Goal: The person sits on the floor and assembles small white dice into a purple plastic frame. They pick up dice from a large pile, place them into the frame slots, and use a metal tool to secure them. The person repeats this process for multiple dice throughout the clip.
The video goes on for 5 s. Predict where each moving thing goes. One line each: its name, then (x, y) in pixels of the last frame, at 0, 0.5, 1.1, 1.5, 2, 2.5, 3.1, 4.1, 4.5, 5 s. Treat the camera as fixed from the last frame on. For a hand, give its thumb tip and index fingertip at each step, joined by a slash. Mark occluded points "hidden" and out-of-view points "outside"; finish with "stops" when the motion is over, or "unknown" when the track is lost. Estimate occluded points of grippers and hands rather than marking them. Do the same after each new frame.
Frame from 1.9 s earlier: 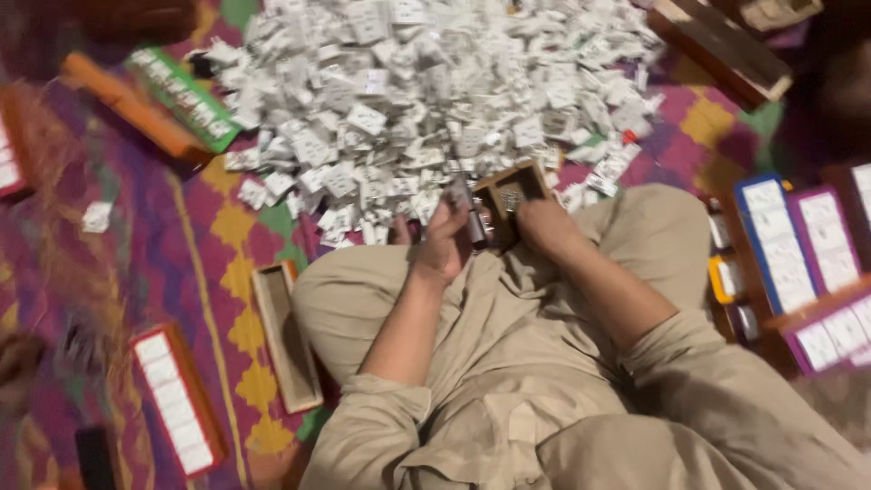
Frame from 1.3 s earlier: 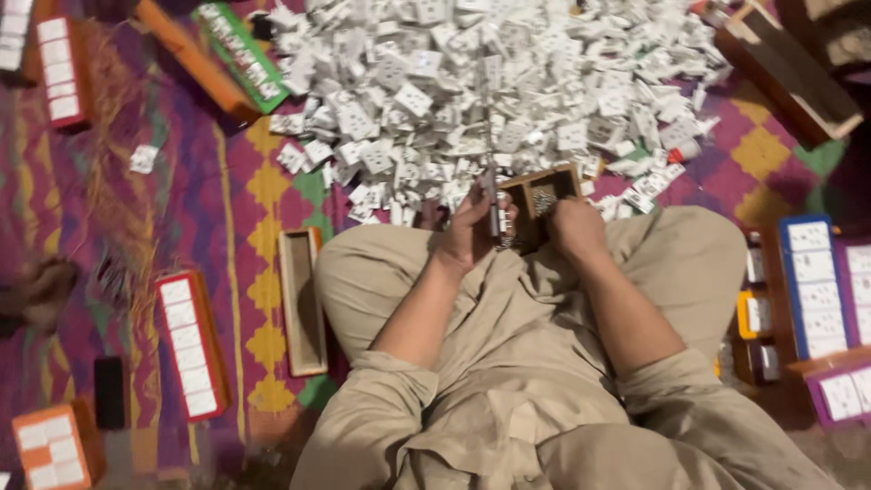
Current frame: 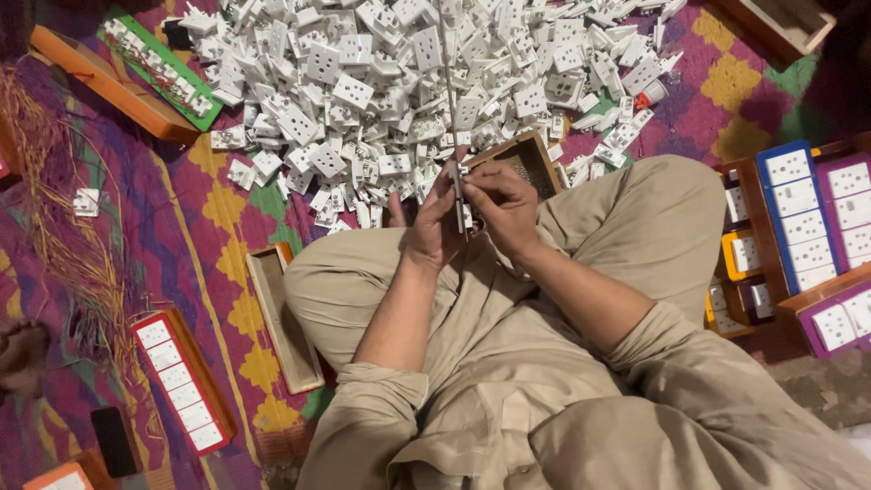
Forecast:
purple plastic switchboard frame: (453, 136) (447, 126) (455, 119) (452, 131) (453, 144) (462, 162) (452, 179) (467, 94) (464, 106) (465, 110)
left hand: (450, 191)/(458, 151) (450, 189)/(456, 146) (456, 182)/(470, 155) (457, 191)/(462, 150) (458, 199)/(466, 161) (459, 203)/(471, 164) (451, 213)/(462, 165) (457, 160)/(463, 121) (460, 168)/(466, 125) (461, 174)/(467, 131)
right hand: (466, 191)/(466, 183) (470, 193)/(468, 183) (474, 190)/(476, 179) (474, 194)/(475, 183) (471, 206)/(469, 196) (472, 210)/(470, 201) (469, 218)/(467, 205) (479, 171)/(480, 159) (481, 183)/(479, 177) (502, 193)/(499, 168)

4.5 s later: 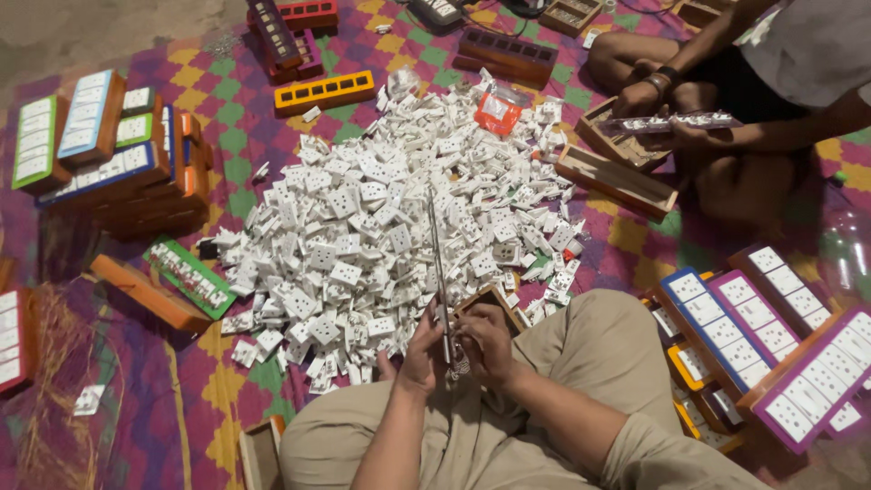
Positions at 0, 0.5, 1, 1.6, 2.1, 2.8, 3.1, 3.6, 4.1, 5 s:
purple plastic switchboard frame: (440, 279) (441, 282) (436, 270) (434, 263) (475, 284) (348, 241) (349, 228) (344, 225) (440, 281) (467, 312)
white socket module: hidden hidden hidden hidden hidden (477, 273) (477, 273) (402, 248) (445, 290) (463, 310)
left hand: (442, 325)/(443, 292) (444, 330)/(445, 297) (436, 325)/(440, 291) (449, 322)/(417, 286) (461, 353)/(425, 301) (356, 305)/(306, 277) (359, 300)/(308, 269) (351, 296)/(303, 264) (405, 327)/(408, 278) (397, 331)/(333, 285)
right hand: (460, 333)/(458, 329) (478, 338)/(472, 319) (459, 330)/(458, 309) (481, 317)/(480, 296) (481, 307)/(480, 300) (508, 301)/(503, 292) (468, 274)/(467, 262) (389, 244)/(391, 239) (435, 286)/(419, 270) (488, 346)/(482, 289)

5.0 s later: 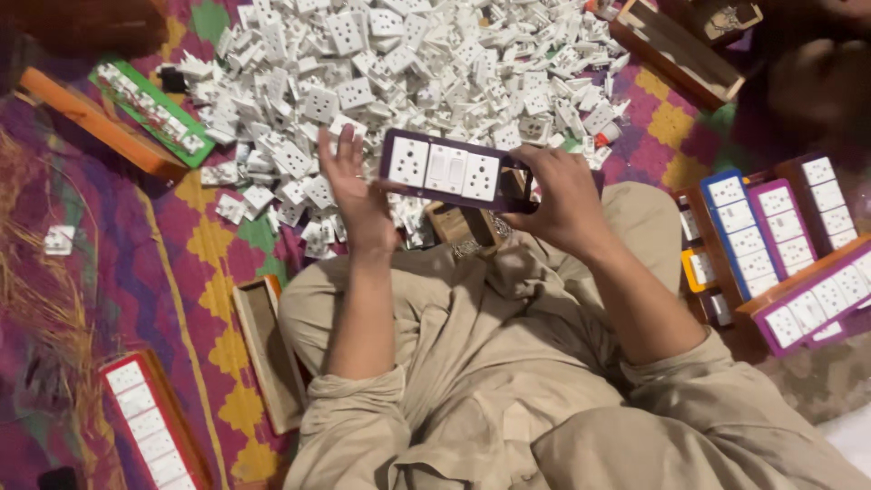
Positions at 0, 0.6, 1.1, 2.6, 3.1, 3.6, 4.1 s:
purple plastic switchboard frame: (493, 178) (432, 244) (435, 229) (429, 195) (434, 204) stops
white socket module: (480, 177) (408, 229) (417, 218) (418, 190) (424, 196) (433, 196) (439, 199)
left hand: (416, 190)/(338, 128) (331, 217)/(384, 191) (349, 198)/(405, 175) (340, 169)/(394, 138) (350, 169)/(406, 143) (361, 162)/(420, 146) (367, 159)/(427, 147)
right hand: (510, 218)/(517, 152) (501, 209)/(493, 202) (472, 253)/(472, 247) (495, 222)/(499, 222) (479, 234)/(473, 220) (455, 247)/(441, 244) (490, 175)/(485, 173)

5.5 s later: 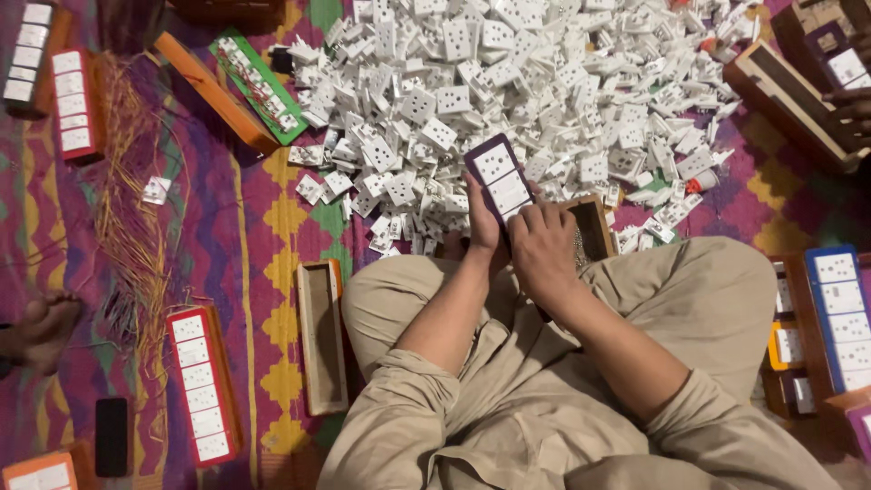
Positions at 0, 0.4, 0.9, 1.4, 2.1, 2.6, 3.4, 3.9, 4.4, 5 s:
purple plastic switchboard frame: (523, 220) (505, 223) (504, 220) (505, 219) (508, 219) (524, 224) (524, 232) (569, 294) (608, 335) (549, 258)
white socket module: (519, 212) (503, 213) (498, 209) (499, 209) (504, 212) (522, 216) (522, 225) (563, 285) (602, 325) (540, 242)
left hand: (459, 171)/(518, 162) (441, 176)/(498, 165) (432, 169)/(490, 158) (435, 167)/(495, 155) (437, 169)/(497, 158) (458, 169)/(519, 163) (463, 177)/(524, 176) (500, 237)/(565, 230) (518, 281)/(601, 269) (460, 195)/(545, 186)
right hand: (519, 238)/(517, 226) (511, 258)/(508, 230) (533, 272)/(535, 267) (529, 268)/(533, 264) (575, 215)/(579, 217) (543, 222)/(552, 213) (545, 235)/(541, 222) (595, 297)/(592, 285) (641, 346)/(638, 326) (599, 248)/(600, 243)

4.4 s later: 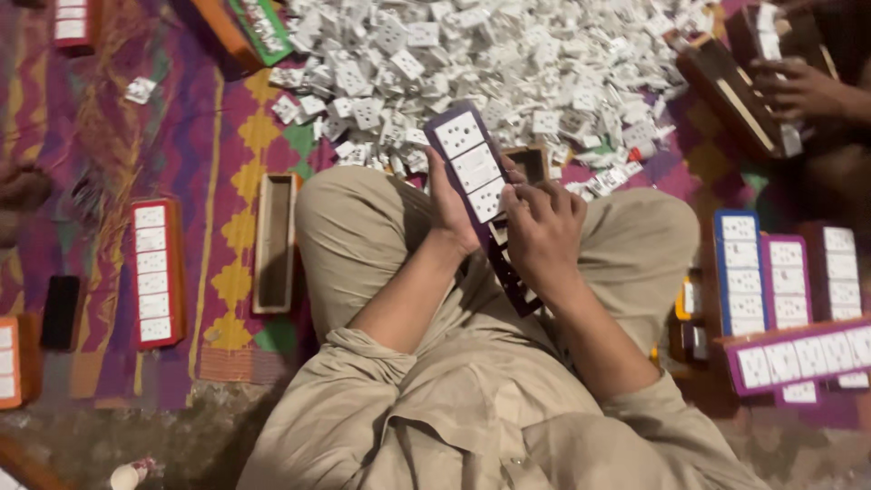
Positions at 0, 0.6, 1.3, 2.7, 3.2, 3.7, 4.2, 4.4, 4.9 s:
purple plastic switchboard frame: (491, 210) (457, 148) (459, 132) (451, 133) (453, 131) (471, 146) (473, 144) (474, 150) (477, 156)
white socket module: (487, 200) (451, 132) (458, 123) hidden (458, 130) (478, 139) stops
left hand: (421, 151)/(490, 148) (385, 79)/(459, 81) (415, 72)/(470, 80) (442, 104)/(465, 101) (448, 113)/(470, 109) (468, 125)/(485, 115) (471, 123)/(486, 114) (473, 129)/(485, 122) (485, 134)/(487, 123)
right hand: (511, 211)/(506, 187) (517, 170)/(519, 167) (506, 178)/(509, 183) (510, 183)/(511, 181) (511, 181)/(510, 177) (491, 132)/(492, 126) (489, 132)/(490, 126) (490, 133)/(492, 127) (506, 154)/(509, 144)

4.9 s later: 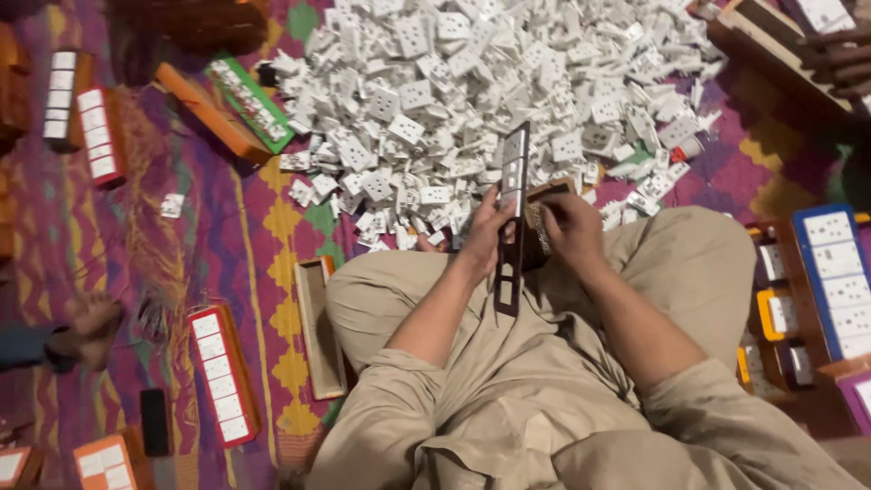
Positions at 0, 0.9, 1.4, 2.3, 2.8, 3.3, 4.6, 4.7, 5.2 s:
purple plastic switchboard frame: (512, 220) (485, 226) (494, 228) (495, 237) stops
white socket module: (510, 204) (503, 213) (499, 218) hidden hidden hidden (502, 225) stops
left hand: (516, 199)/(514, 179) (474, 208)/(483, 194) (484, 210)/(498, 197) (486, 209)/(499, 193) (493, 210)/(503, 195) (488, 209)/(497, 188) (491, 209)/(502, 190) (487, 218)/(496, 196) (488, 215)/(502, 186)
right hand: (543, 213)/(544, 200) (530, 215)/(533, 207) (512, 210)/(513, 205) (506, 215)/(507, 207) (504, 213)/(508, 208) (509, 225)/(508, 214) (513, 232)/(515, 205) (512, 244)/(517, 213) (512, 232)/(509, 208)

